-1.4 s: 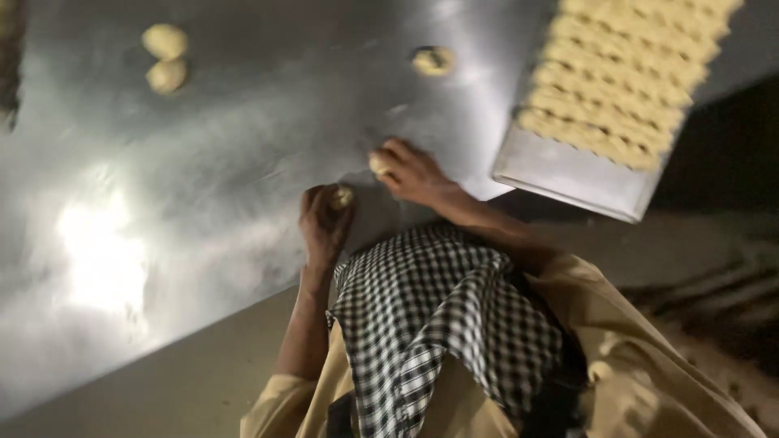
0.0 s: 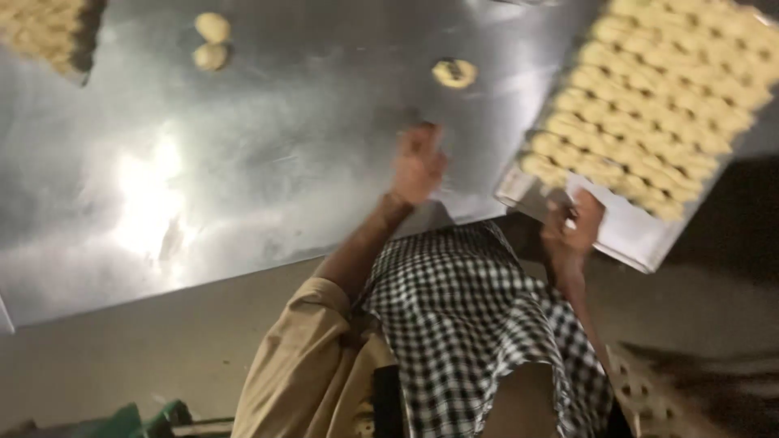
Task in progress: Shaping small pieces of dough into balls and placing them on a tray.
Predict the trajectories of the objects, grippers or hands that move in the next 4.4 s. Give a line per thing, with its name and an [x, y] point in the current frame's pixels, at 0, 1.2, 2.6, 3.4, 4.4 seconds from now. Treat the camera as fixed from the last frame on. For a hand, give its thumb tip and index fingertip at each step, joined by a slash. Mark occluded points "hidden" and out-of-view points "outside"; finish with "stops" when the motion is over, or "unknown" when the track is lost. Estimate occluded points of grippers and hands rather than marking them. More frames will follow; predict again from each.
scored dough ball: [557, 195] [539, 175] stops
small dough ball: [213, 27] [403, 188] hidden hidden hidden
left hand: [438, 156]/[438, 129] [365, 202]/[374, 182] [302, 126]/[291, 114] [299, 148]/[285, 132] [309, 115]/[293, 107]
right hand: [555, 204]/[572, 194] [392, 190]/[395, 174] [362, 103]/[362, 91] [382, 114]/[380, 102] [369, 76]/[369, 67]

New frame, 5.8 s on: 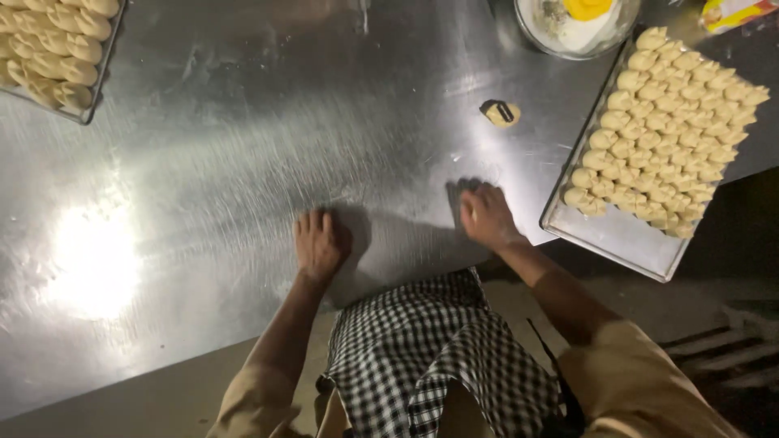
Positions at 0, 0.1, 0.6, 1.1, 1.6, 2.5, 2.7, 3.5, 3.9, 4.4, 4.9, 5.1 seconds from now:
small dough ball: hidden [468, 171] [439, 201] [447, 198] [455, 196] [449, 195] [446, 196] [447, 199] [450, 203] stops
small dough ball: hidden hidden hidden hidden hidden [372, 214] [372, 214] [372, 214] [372, 214] [394, 209] [396, 220] [399, 218]
razor blade: [504, 112] [504, 112] [504, 112] [504, 112] [504, 112] [468, 195] [471, 198] [479, 208] [483, 213] [450, 216] hidden hidden
left hand: [345, 227]/[333, 212] [347, 211]/[339, 200] [370, 204]/[364, 189] [375, 175]/[367, 165] [368, 222]/[369, 199] [442, 205]/[460, 161] [440, 203]/[459, 155] [443, 207]/[447, 155] [442, 217]/[447, 160] [389, 215]/[391, 184] [397, 228]/[399, 173] [403, 230]/[398, 177]
right hand: [459, 206]/[458, 195] [464, 181]/[464, 172] [435, 191]/[434, 181] [454, 152]/[461, 144] [455, 185]/[467, 164] [472, 202]/[470, 192] [456, 198]/[453, 191] [457, 202]/[454, 194] [487, 219]/[483, 209] [454, 219]/[451, 212] [407, 216]/[403, 209] [436, 225]/[428, 216]

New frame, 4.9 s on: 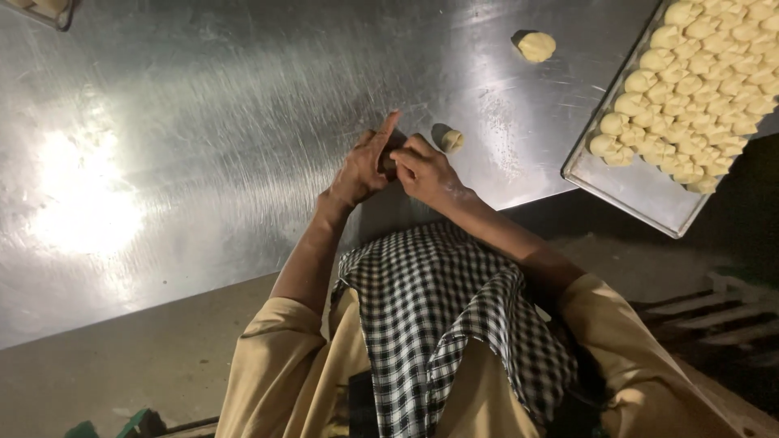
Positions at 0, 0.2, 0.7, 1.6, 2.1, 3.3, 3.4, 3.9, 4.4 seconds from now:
small dough ball: [452, 140] [452, 140] [452, 140] [452, 140] [654, 189] [672, 165] [669, 170] [656, 191] [656, 191]
small dough ball: [388, 163] [392, 161] [390, 168] [389, 167] [542, 173] [636, 178] stops
left hand: [390, 174]/[394, 111] [397, 177]/[392, 115] [396, 167]/[384, 114] [397, 179]/[381, 133] [540, 181]/[557, 156] [361, 200]/[342, 210] [305, 228]/[280, 240] [246, 224]/[220, 232] [62, 238]/outside
right hand: [402, 160]/[397, 153] [432, 172]/[424, 162] [403, 166]/[399, 157] [479, 102]/[487, 76] [596, 195]/[616, 174] [641, 175]/[660, 161] [622, 164]/[631, 151] [489, 176]/[484, 163] [501, 150]/[502, 149]

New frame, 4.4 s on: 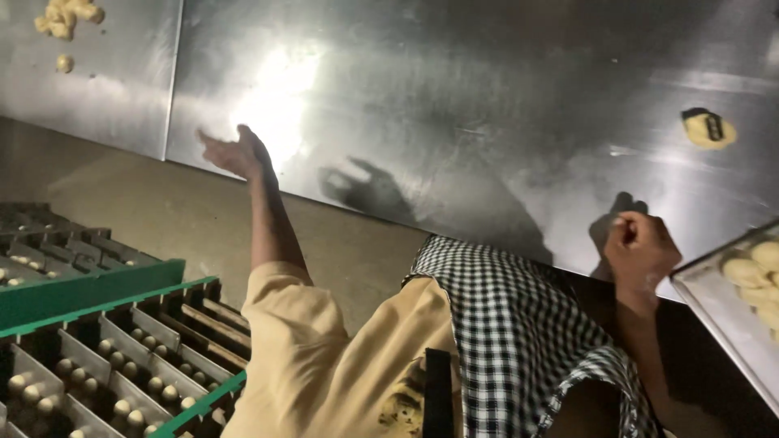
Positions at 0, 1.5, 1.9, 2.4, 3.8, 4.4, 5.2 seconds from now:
left hand: [253, 128]/[216, 124] [403, 200]/[389, 177] [398, 200]/[386, 179] [398, 204]/[386, 182] [393, 203]/[379, 182] stops
right hand: [621, 219]/[622, 219] [622, 234]/[625, 228] [623, 238]/[630, 232] [626, 235]/[631, 232] [621, 231]/[626, 225] stops

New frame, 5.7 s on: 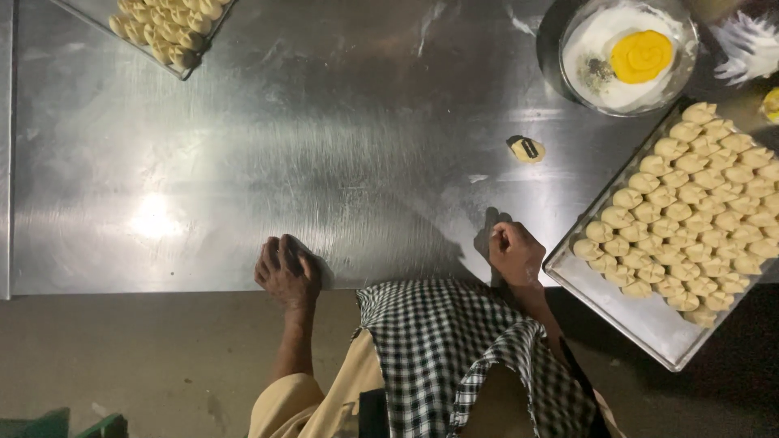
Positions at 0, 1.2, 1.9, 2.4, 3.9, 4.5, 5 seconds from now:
small dough ball: hidden [408, 156] [387, 164] [388, 173] hidden hidden hidden
small dough ball: hidden [423, 153] [438, 165] [437, 175] hidden [438, 148] hidden
left hand: [302, 255]/[283, 237] [407, 181]/[364, 127] [390, 166]/[393, 137] [391, 176]/[392, 161] [375, 236]/[364, 220] [384, 168]/[377, 162] [341, 207]/[337, 193]
right hand: [496, 231]/[497, 225] [502, 229]/[506, 224] [455, 163]/[453, 156] [442, 172]/[451, 169] [459, 228]/[453, 214] [441, 153]/[448, 148] [473, 208]/[474, 199]

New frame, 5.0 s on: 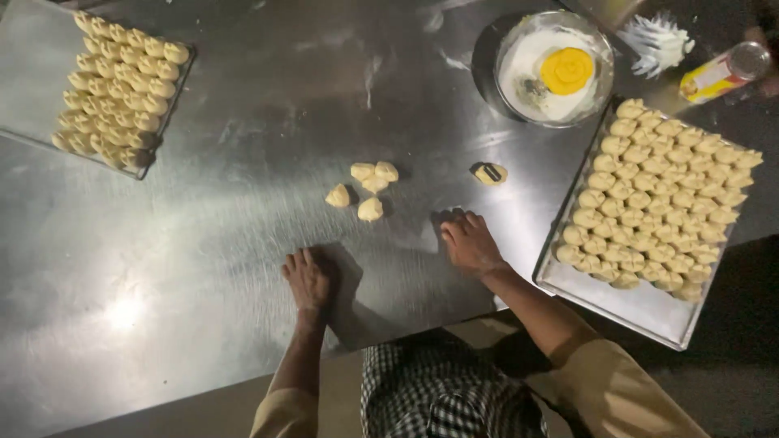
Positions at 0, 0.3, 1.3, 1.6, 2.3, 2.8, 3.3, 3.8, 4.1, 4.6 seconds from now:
flattened dough piece: [491, 174] [491, 174] [491, 174] [491, 174] [491, 174] [491, 174] [491, 174] [491, 174] [491, 174] [508, 171]
small dough ball: hidden hidden hidden hidden hidden hidden hidden hidden [433, 238] [453, 243]
small dough ball: hidden hidden hidden hidden hidden hidden hidden [443, 224] [493, 226] [508, 232]
left hand: [315, 265]/[308, 252] [342, 221]/[334, 219] [349, 272]/[339, 261] [294, 265]/[282, 258] [328, 291]/[313, 279] [328, 209]/[317, 207] [328, 289]/[323, 276] [366, 242]/[359, 232] [435, 246]/[436, 230] [454, 257]/[453, 224]
right hand: [446, 239]/[444, 229] [408, 193]/[415, 186] [403, 248]/[401, 233] [437, 242]/[435, 228] [423, 266]/[419, 253] [436, 179]/[445, 176] [467, 251]/[470, 244] [439, 227]/[441, 213] [485, 232]/[489, 215] [507, 169]/[505, 164]

